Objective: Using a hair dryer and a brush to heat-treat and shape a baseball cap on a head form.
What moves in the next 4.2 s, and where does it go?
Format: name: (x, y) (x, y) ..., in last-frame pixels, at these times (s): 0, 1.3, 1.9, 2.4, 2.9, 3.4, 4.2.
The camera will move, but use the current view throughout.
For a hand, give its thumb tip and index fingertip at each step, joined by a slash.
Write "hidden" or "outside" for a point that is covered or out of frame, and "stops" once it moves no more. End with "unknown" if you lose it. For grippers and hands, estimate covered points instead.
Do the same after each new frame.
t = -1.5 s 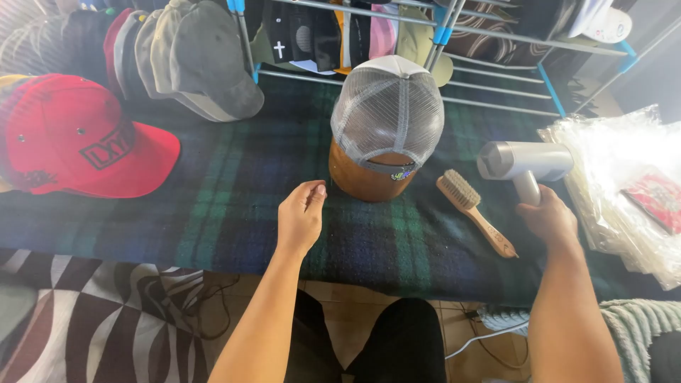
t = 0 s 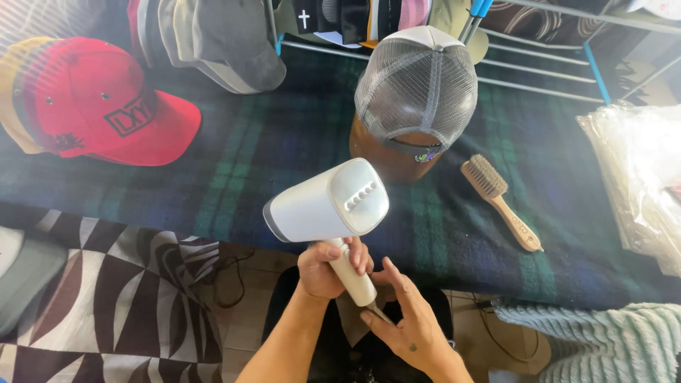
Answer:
white handheld steamer (hair-dryer style): (328, 206) outside outside (345, 2) (310, 63) (291, 78) (452, 39)
left hand: (337, 250)/(351, 244) (379, 35)/(342, 32) (397, 22)/(383, 16) (339, 39)/(309, 32) (315, 98)/(308, 106) (307, 117)/(291, 130) (407, 104)/(382, 59)
right hand: (366, 315)/(387, 260) (469, 77)/(469, 56) (471, 65)/(461, 62) (482, 77)/(468, 59) (488, 77)/(472, 56) (487, 81)/(470, 63) (484, 83)/(460, 71)

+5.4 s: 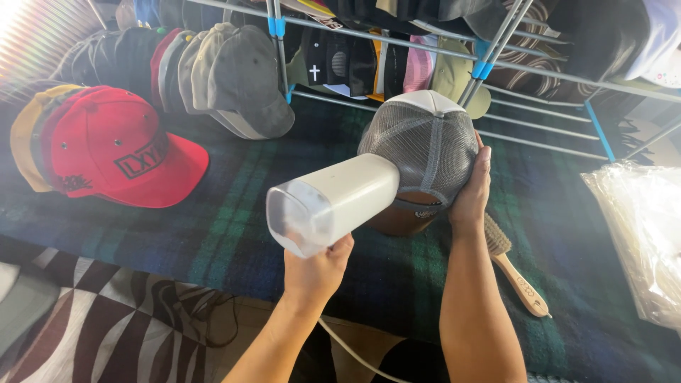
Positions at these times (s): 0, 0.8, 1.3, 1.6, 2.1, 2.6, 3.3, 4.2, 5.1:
white handheld steamer (hair-dryer style): (332, 202) (309, 142) (347, 87) (449, 114) (423, 56) (398, 50) (312, 127) (428, 78) (341, 192)
left hand: (347, 226)/(342, 255) (318, 167)/(312, 180) (359, 133)/(326, 130) (417, 170)/(382, 147) (398, 99)/(374, 91) (382, 80)/(358, 81) (318, 155)/(310, 168) (413, 120)/(381, 108) (354, 211)/(336, 226)

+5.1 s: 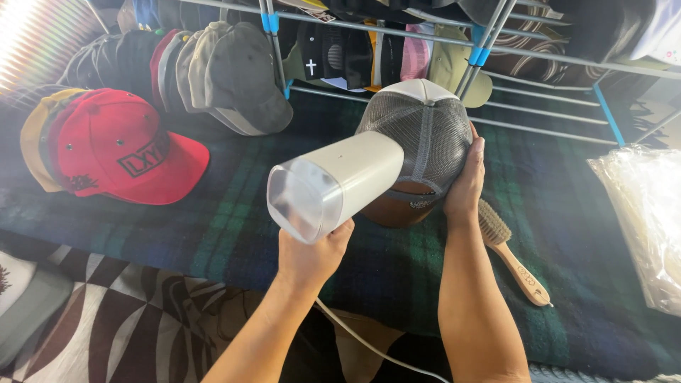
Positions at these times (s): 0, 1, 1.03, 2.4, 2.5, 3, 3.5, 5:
white handheld steamer (hair-dryer style): (333, 185) (295, 166) (294, 161) (304, 113) (300, 140) (367, 191) (552, 127) (506, 213)
left hand: (346, 204)/(329, 219) (318, 191)/(307, 204) (319, 187)/(308, 203) (308, 141)/(301, 151) (309, 166)/(302, 178) (380, 244)/(380, 233) (405, 205)/(379, 163) (396, 195)/(357, 152)
right hand: (483, 142)/(465, 118) (483, 143)/(467, 120) (483, 142)/(466, 120) (480, 142)/(462, 118) (479, 139)/(460, 112) (369, 284)/(384, 224) (519, 172)/(536, 157) (484, 239)/(470, 264)

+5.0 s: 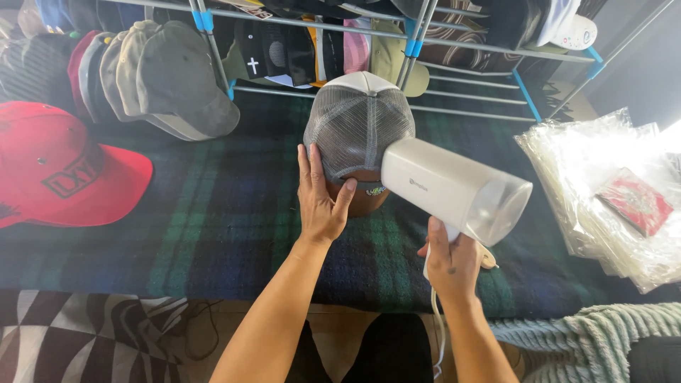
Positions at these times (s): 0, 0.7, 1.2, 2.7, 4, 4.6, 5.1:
white handheld steamer (hair-dryer style): (452, 189) (453, 113) (458, 59) (474, 183) (448, 199) (434, 79) (458, 163)
right hand: (436, 215)/(426, 239) (456, 154)/(468, 163) (466, 75)/(469, 89) (474, 204)/(465, 221) (445, 217)/(434, 226) (427, 127)/(448, 135) (436, 194)/(447, 210)

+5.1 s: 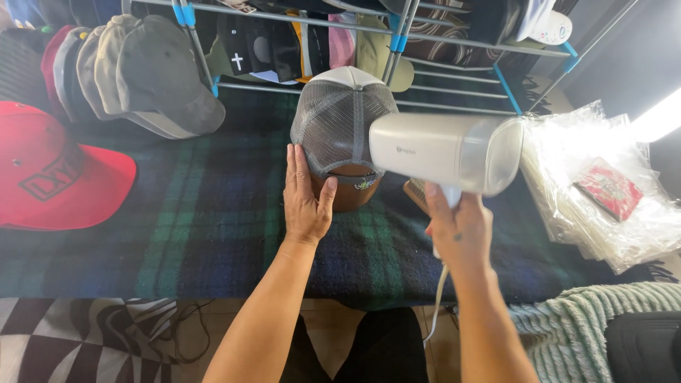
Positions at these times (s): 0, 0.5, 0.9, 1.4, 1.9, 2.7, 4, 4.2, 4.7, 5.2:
white handheld steamer (hair-dryer style): (445, 153) (437, 192) (446, 163) (440, 80) (443, 53) (439, 141) (423, 78) (431, 96) (442, 190) (444, 180)
right hand: (424, 183)/(435, 200) (428, 209)/(416, 217) (449, 177)/(436, 187) (434, 115)/(449, 125) (451, 64)/(452, 87) (445, 150)/(434, 172) (405, 121)/(434, 108) (419, 147)/(444, 145) (419, 211)/(417, 237) (424, 213)/(436, 236)

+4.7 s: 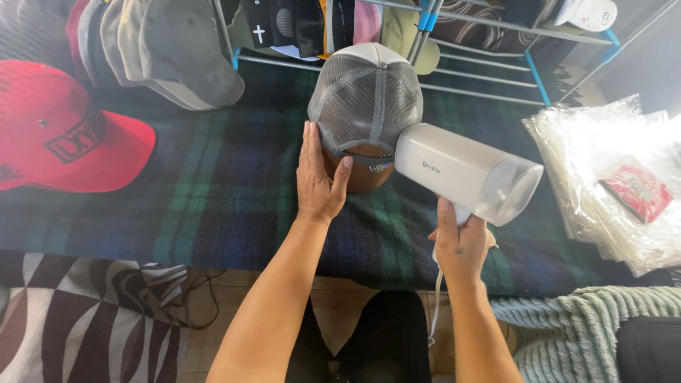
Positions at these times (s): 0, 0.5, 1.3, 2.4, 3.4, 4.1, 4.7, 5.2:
white handheld steamer (hair-dryer style): (465, 174) (469, 164) (485, 32) (478, 131) (445, 54) (445, 175) (354, 205) (386, 212)
left hand: (351, 159)/(313, 123) (350, 160)/(312, 123) (355, 160)/(316, 123) (351, 157)/(313, 123) (342, 159)/(314, 124) (321, 151)/(315, 125) (310, 148)/(316, 127) (320, 148)/(317, 126)
right hand: (439, 194)/(434, 221) (445, 196)/(455, 221) (484, 52)/(486, 76) (483, 150)/(463, 161) (423, 99)/(456, 94) (450, 221)/(463, 194) (381, 231)/(387, 201) (418, 231)/(419, 207)

